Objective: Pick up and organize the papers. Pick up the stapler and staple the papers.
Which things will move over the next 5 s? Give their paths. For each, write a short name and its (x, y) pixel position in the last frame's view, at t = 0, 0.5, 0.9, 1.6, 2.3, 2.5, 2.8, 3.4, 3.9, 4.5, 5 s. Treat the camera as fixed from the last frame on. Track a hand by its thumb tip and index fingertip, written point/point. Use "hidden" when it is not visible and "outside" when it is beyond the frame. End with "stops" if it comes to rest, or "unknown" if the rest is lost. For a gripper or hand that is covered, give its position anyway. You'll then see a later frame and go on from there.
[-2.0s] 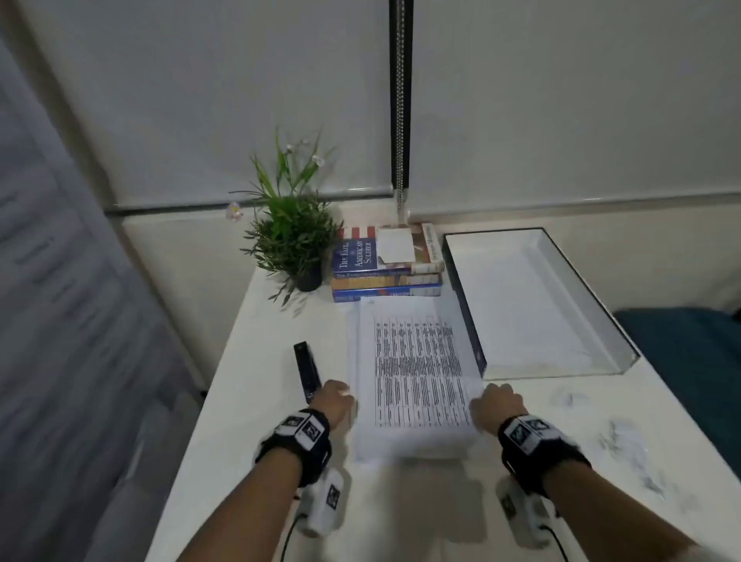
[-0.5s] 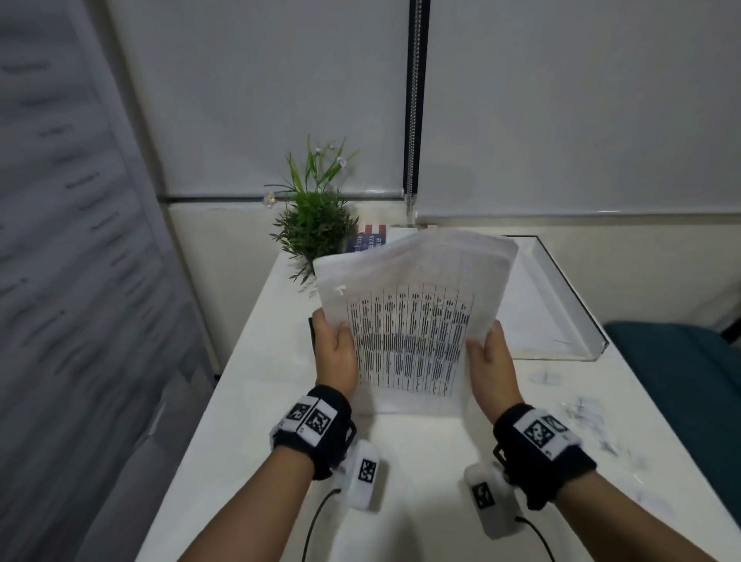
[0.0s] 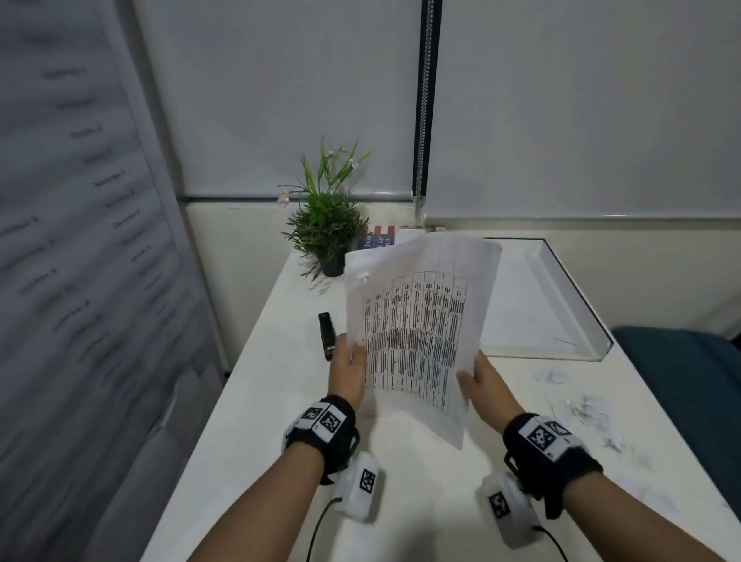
stack of printed papers: (417, 330) (415, 333) (435, 359) (416, 355) (417, 358) (417, 356) (380, 396) (270, 441) (287, 430) (438, 345) (487, 375)
black stapler: (326, 334) (326, 334) (326, 334) (326, 334) (326, 334) (326, 334) (326, 334) (326, 334) (339, 317) (474, 205) (459, 214)
left hand: (358, 337)/(356, 321) (380, 289)/(379, 283) (331, 331)/(331, 328) (317, 339)/(319, 314) (335, 372)/(332, 357) (331, 378)/(296, 362) (314, 356)/(310, 344) (204, 427)/(210, 438) (225, 408)/(227, 414) (387, 322)/(393, 320) (434, 332)/(439, 330)
right hand: (463, 368)/(465, 341) (477, 250)/(466, 245) (531, 305)/(531, 307) (516, 332)/(525, 324) (504, 376)/(496, 366) (504, 313)/(488, 311) (406, 304)/(401, 315) (327, 320)/(340, 321) (342, 331)/(361, 321) (455, 209)/(467, 202) (441, 209)/(443, 230)

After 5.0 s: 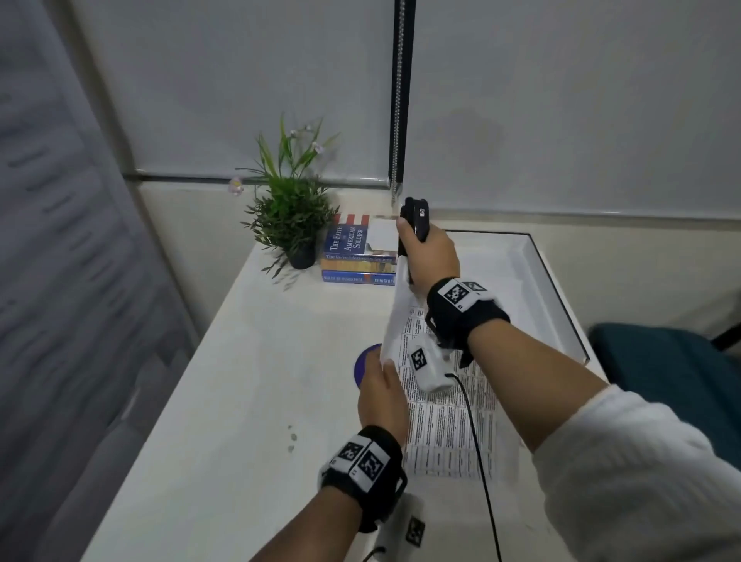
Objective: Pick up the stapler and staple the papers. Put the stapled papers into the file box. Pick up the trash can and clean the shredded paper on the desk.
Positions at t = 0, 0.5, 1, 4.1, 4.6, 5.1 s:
stack of printed papers: (440, 406) (356, 403) (335, 348) hidden (495, 300) (495, 300)
black stapler: (415, 227) (419, 263) (410, 300) hidden hidden (434, 312)
left hand: (386, 356)/(393, 351) (298, 379)/(305, 374) (279, 326)/(283, 325) unknown
right hand: (398, 216)/(402, 240) (405, 249)/(420, 262) (412, 303)/(421, 284) unknown

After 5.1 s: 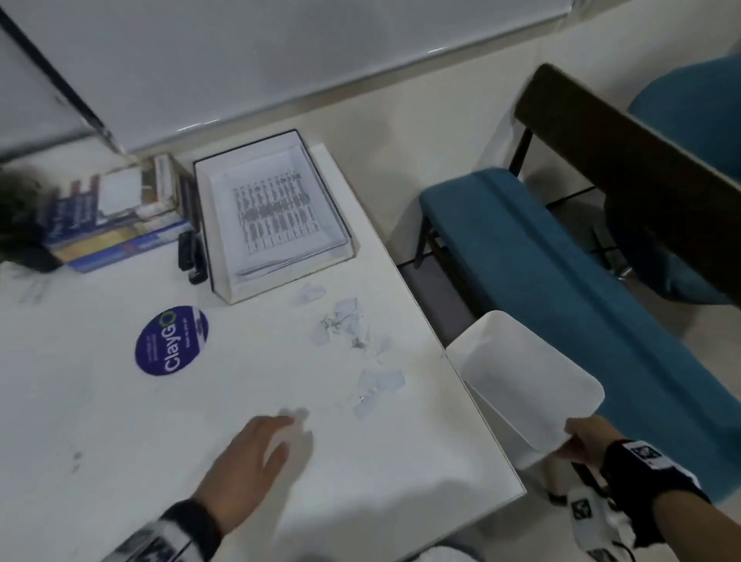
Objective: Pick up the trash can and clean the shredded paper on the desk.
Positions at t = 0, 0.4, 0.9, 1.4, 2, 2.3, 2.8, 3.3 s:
white plastic trash can: hidden (516, 393) (521, 380) (496, 374) (492, 366) (496, 370) (496, 353) (479, 348)
shredded paper scraps: (347, 334) (347, 334) (347, 334) (350, 327) (416, 341) (454, 349) (439, 358) (425, 366)

